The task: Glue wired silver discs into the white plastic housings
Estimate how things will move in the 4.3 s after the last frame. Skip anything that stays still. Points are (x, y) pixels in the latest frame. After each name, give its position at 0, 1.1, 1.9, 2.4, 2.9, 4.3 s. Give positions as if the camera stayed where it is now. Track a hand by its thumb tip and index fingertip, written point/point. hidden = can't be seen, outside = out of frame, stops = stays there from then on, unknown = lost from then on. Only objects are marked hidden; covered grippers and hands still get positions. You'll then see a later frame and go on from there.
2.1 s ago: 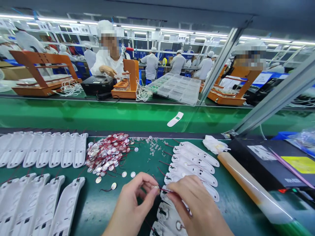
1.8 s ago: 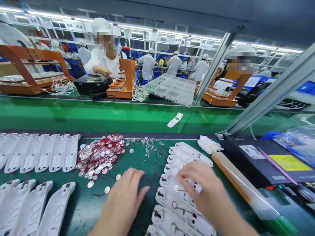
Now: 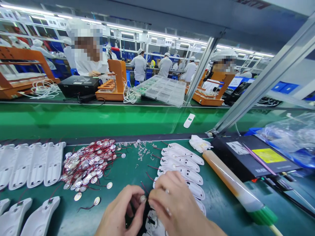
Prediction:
first bunch of white housings with discs: (181, 161) (181, 161) (181, 161) (183, 161) (181, 161) (176, 119)
second bunch of white housings with discs: (185, 200) (185, 200) (185, 200) (185, 200) (185, 200) (185, 215)
silver disc with red wires: (143, 199) (179, 150) (179, 150) hidden hidden hidden
left hand: (141, 201)/(144, 194) (136, 191)/(138, 184) (141, 190)/(146, 188) (168, 171)/(176, 158) (169, 173)/(174, 160) (141, 235)/(170, 219)
right hand: (158, 188)/(155, 195) (185, 148)/(184, 150) (201, 147)/(184, 143) (222, 155)/(214, 153) (220, 157)/(213, 155) (215, 157)/(209, 157)

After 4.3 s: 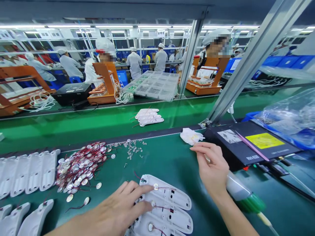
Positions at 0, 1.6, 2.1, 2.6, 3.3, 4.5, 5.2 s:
second bunch of white housings with discs: (161, 210) (138, 121) stops
row of empty white plastic housings: (22, 220) (22, 220) (22, 220) outside outside outside (163, 224)
left hand: (122, 231)/(151, 214) (115, 120)/(117, 122) outside outside outside outside outside/(131, 220)
right hand: (198, 149)/(191, 150) (188, 155)/(183, 153) (76, 234)/(66, 227) (75, 193)/(70, 194) outside outside (179, 217)/(180, 216)

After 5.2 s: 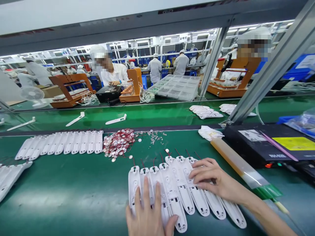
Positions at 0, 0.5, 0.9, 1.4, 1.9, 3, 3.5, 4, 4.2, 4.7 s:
large glue syringe with green cap: (241, 166) (241, 166) (241, 166) (241, 166) (241, 166) (241, 166) (241, 165) (251, 130) (255, 129) (280, 128)
row of empty white plastic housings: (180, 190) (181, 185) (182, 178) (179, 174) (177, 177) (183, 169) (189, 147) stops
left hand: (163, 207)/(155, 182) (149, 196)/(164, 185) (167, 194)/(174, 183) (172, 143)/(173, 147) (151, 154)/(151, 134) (178, 173)/(184, 162) (242, 161)/(247, 162) (244, 137)/(251, 121) (212, 120)/(217, 113) (199, 127)/(203, 127)
right hand: (194, 185)/(195, 188) (192, 177)/(202, 164) (183, 157)/(189, 144) (228, 170)/(230, 154) (180, 197)/(190, 173) (211, 153)/(209, 147) unknown

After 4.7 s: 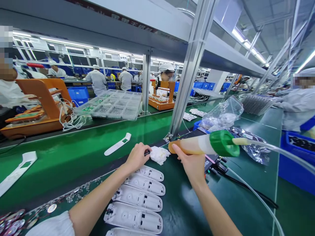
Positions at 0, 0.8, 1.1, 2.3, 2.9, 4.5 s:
large glue syringe with green cap: (202, 145) (185, 150) (175, 153) (172, 154) (170, 155) (185, 157)
left hand: (147, 153)/(151, 150) (132, 169)/(135, 163) (132, 170)/(136, 164) (132, 170)/(136, 164) (133, 171)/(136, 164) (129, 189)/(134, 174)
right hand: (174, 144)/(178, 144) (160, 154)/(163, 159) (151, 160)/(156, 163) (148, 162)/(154, 163) (148, 162)/(152, 163) (161, 162)/(163, 164)

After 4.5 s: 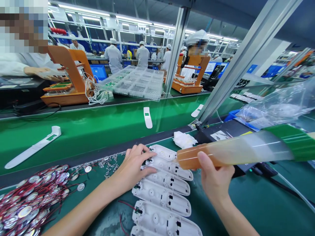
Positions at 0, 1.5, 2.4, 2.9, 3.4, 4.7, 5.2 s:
large glue syringe with green cap: (239, 149) (219, 151) (220, 151) (220, 149) (240, 162) (223, 164) (218, 164)
left hand: (153, 167)/(158, 155) (152, 164)/(158, 155) (151, 163)/(157, 154) (152, 163)/(157, 155) (150, 174)/(156, 160) (149, 178)/(155, 166) (150, 178)/(155, 165)
right hand: (198, 150)/(197, 152) (179, 157)/(184, 156) (181, 154)/(186, 153) (181, 154)/(186, 157) (196, 164)/(199, 158) (176, 170)/(184, 162) (173, 170)/(180, 160)

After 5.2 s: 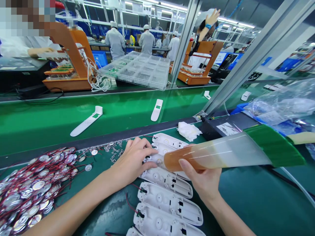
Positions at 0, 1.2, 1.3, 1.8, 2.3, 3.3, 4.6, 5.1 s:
large glue syringe with green cap: (226, 151) (232, 148) (229, 149) (251, 168) (232, 179) (232, 175) (233, 168) (239, 170)
left hand: (153, 164)/(159, 153) (153, 164)/(159, 153) (153, 164)/(158, 153) (147, 176)/(154, 160) (148, 179)/(154, 167) stops
right hand: (179, 157)/(185, 148) (186, 152)/(190, 153) (185, 153)/(189, 154) (215, 164)/(216, 155) (181, 174)/(187, 160) (180, 175)/(189, 164) (183, 169)/(192, 160) (197, 167)/(202, 161)

